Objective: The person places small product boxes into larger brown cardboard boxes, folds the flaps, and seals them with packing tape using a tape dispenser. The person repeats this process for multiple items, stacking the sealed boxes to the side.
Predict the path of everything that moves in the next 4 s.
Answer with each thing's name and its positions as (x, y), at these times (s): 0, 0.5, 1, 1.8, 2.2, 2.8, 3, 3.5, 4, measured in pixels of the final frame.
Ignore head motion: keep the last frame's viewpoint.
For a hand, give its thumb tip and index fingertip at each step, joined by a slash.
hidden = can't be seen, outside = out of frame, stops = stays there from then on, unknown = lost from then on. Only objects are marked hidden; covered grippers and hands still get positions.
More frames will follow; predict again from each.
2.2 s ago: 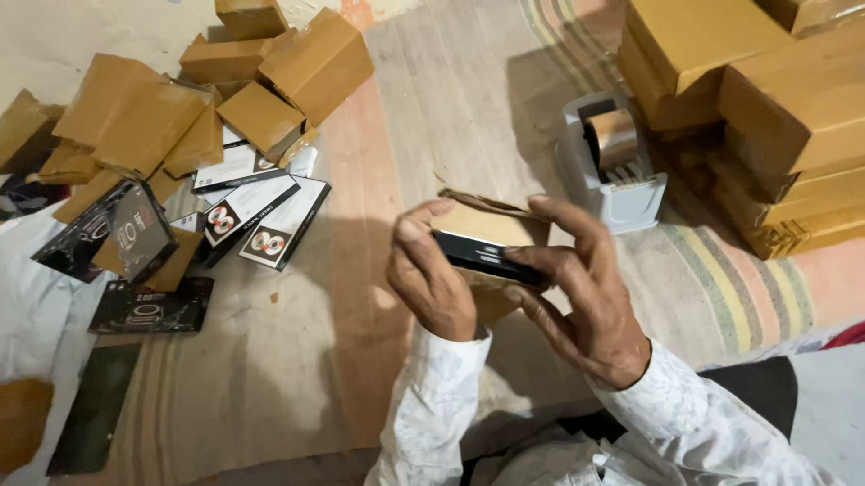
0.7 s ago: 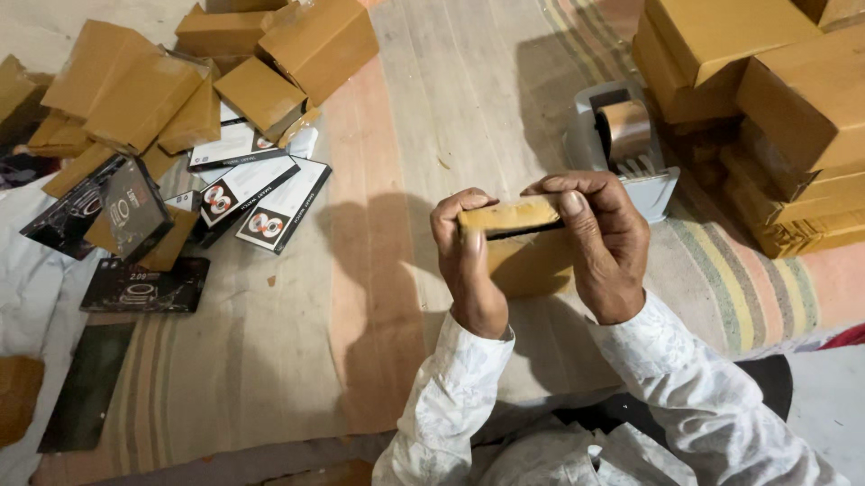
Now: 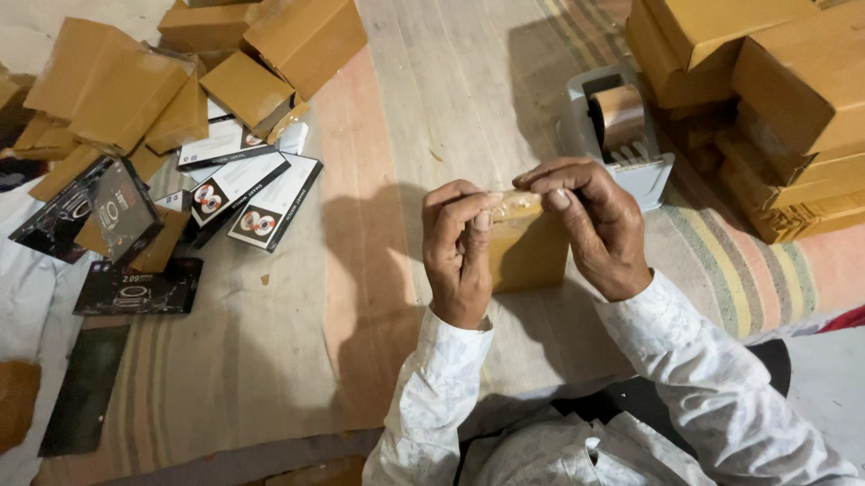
small brown cardboard box: (522, 243) (520, 243) (529, 243) (532, 231) (521, 220) (498, 180) (466, 213) (479, 230) (479, 230)
left hand: (483, 212)/(493, 201) (505, 236)/(490, 214) (492, 222)/(487, 186) (503, 259)/(496, 206) (625, 254)/(501, 197) (550, 218)/(527, 144) (541, 233)/(546, 174) (609, 210)/(542, 180) (609, 194)/(540, 173)
right hand: (554, 194)/(539, 189) (550, 225)/(541, 206) (536, 209)/(527, 194) (543, 236)/(526, 202) (538, 252)/(584, 160) (590, 310)/(566, 247) (630, 216)/(622, 196) (633, 148)/(627, 138) (629, 123)/(641, 142)

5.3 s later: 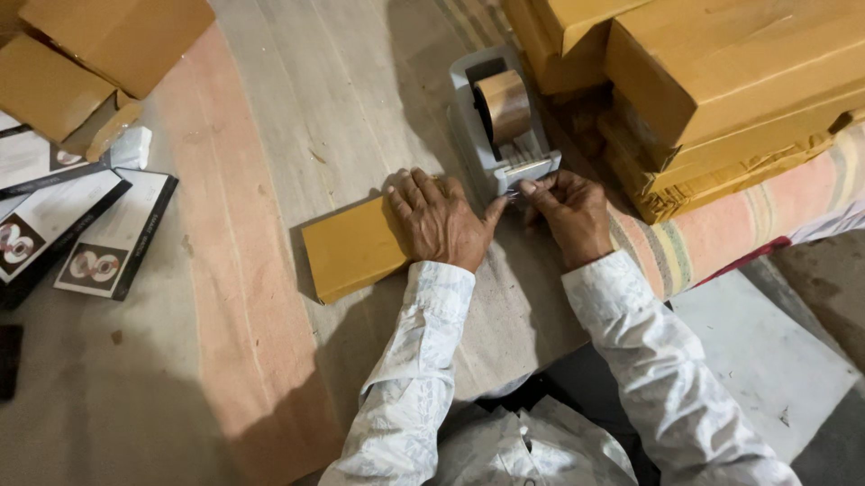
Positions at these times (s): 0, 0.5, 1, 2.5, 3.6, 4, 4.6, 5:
small brown cardboard box: (376, 242) (351, 250) (331, 254) (377, 244) (353, 248) (358, 262) (368, 256) (350, 270)
strip of clear packing tape: (524, 182) (508, 241) (404, 249) (365, 189) (337, 229) hidden hidden hidden
left hand: (502, 196)/(438, 180) (440, 248)/(412, 196) (421, 274)/(352, 241) (383, 241)/(269, 178) (327, 232)/(305, 239) (307, 249)/(308, 227) (394, 243)/(335, 235) (278, 234)/(244, 213)
right hand: (524, 193)/(528, 197) (516, 248)/(518, 225) (412, 253)/(417, 188) (405, 222)/(402, 157) (359, 207)/(380, 199) (350, 229)/(371, 223) (427, 215)/(394, 236) (352, 191)/(382, 223)

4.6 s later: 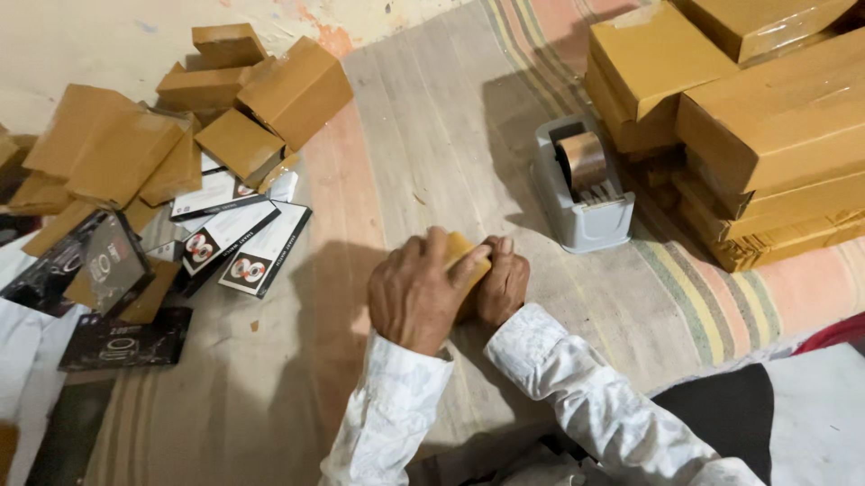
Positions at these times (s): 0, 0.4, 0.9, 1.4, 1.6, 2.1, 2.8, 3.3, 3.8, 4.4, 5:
small brown cardboard box: (459, 267) (442, 282) (456, 282) (461, 272) (454, 268) (457, 273) (456, 267) (454, 270) (463, 275) (465, 284) (460, 286)
left hand: (483, 252)/(439, 245) (396, 245)/(372, 230) (409, 255)/(391, 255) (445, 256)/(412, 248) (458, 263)/(421, 242) (457, 281)/(434, 244) (436, 257)/(426, 252) (444, 255)/(423, 249) (440, 254)/(436, 246) (461, 313)/(420, 260) (457, 306)/(427, 278)
right hand: (509, 240)/(479, 259) (449, 221)/(469, 250) (479, 244)/(488, 246) (489, 228)/(509, 221) (470, 258)/(495, 221) (475, 266)/(476, 230) (464, 251)/(489, 232) (466, 252)/(481, 230) (458, 251)/(462, 237) (477, 284)/(493, 243) (479, 303)/(485, 257)

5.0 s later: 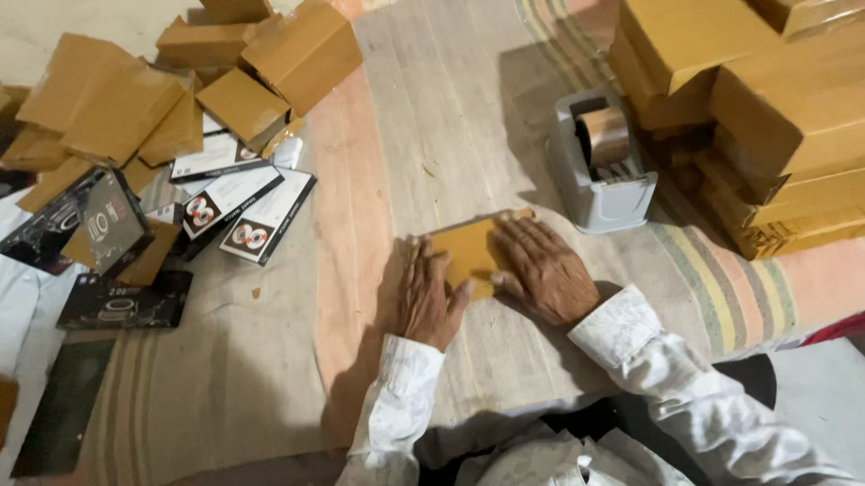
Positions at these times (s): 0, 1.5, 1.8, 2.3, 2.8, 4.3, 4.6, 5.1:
small brown cardboard box: (476, 258) (477, 258) (473, 260) (496, 298) (473, 243) stops
left hand: (472, 278)/(441, 248) (408, 237)/(417, 236) (420, 240)/(418, 243) (427, 288)/(442, 276) (452, 245)/(428, 213) (465, 230)/(440, 215) (461, 228)/(439, 213) (449, 228)/(438, 214)
right hand: (496, 276)/(505, 229) (545, 190)/(529, 202) (526, 206)/(535, 199) (570, 278)/(539, 275) (496, 237)/(506, 196) (481, 222)/(504, 204) (499, 224)/(507, 199) (496, 221)/(506, 197)

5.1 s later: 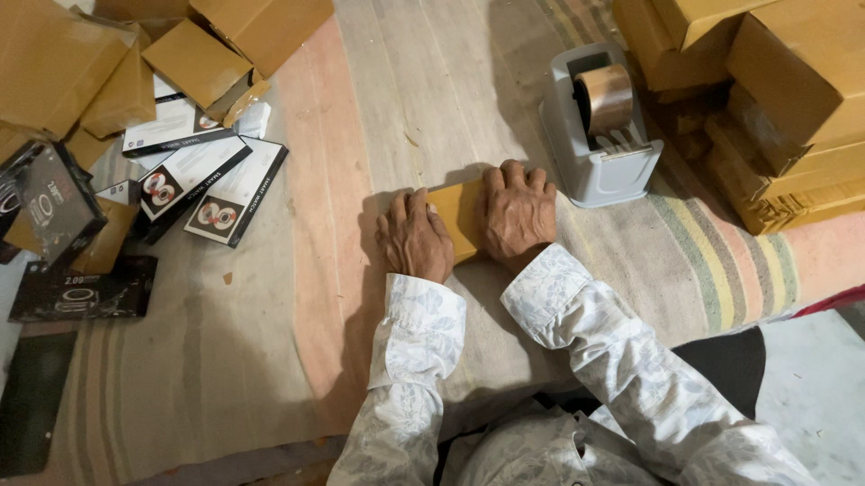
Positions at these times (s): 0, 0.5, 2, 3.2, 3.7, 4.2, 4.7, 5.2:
small brown cardboard box: (199, 65) (199, 65) (199, 65) (199, 65) (199, 65) (199, 65) (197, 69) (315, 152)
left hand: (433, 208)/(421, 192) (457, 233)/(422, 198) (409, 240)/(403, 227) (470, 239)/(470, 230) (471, 239)/(469, 235) (415, 218)/(415, 214) (281, 139)/(267, 122) (379, 192)/(368, 182)
right hand: (484, 199)/(494, 172) (482, 214)/(492, 170) (534, 212)/(563, 175) unknown

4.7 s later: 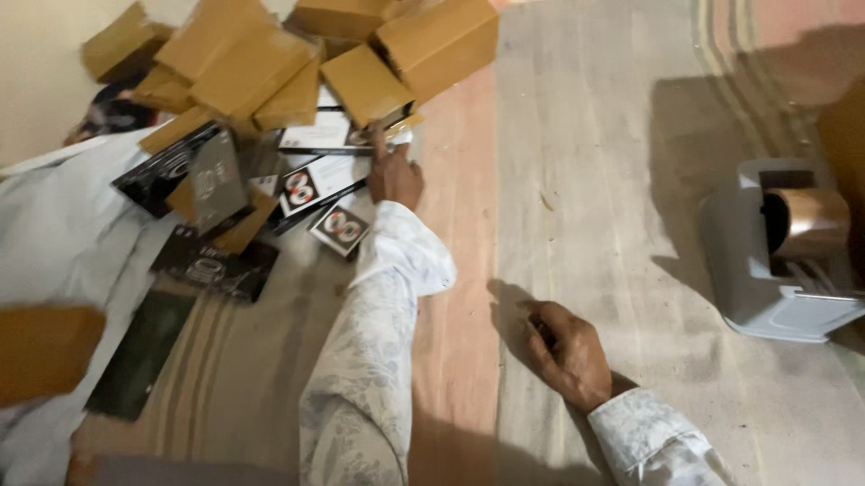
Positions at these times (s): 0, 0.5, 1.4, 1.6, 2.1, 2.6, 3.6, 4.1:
small brown cardboard box: (366, 88) (457, 193) (531, 280) (543, 314) (548, 314) (543, 305) (556, 309) (518, 301)
white and black product box with a figure-8 logo: (351, 219) (351, 219) (351, 219) (351, 219) (351, 219) (382, 201) (803, 413) outside
left hand: (414, 164)/(407, 146) (502, 244)/(492, 229) (476, 275)/(457, 255) (502, 332)/(471, 304) (501, 307)/(485, 277) (389, 230)/(340, 198) (678, 441)/(658, 332) (600, 280)/(581, 244)
right hand: (530, 331)/(527, 308) (573, 300)/(592, 269) (587, 333)/(587, 311) (633, 352)/(621, 333) (598, 325)/(597, 289) (662, 292)/(647, 280) (784, 439)/(736, 363) (763, 362)/(782, 335)

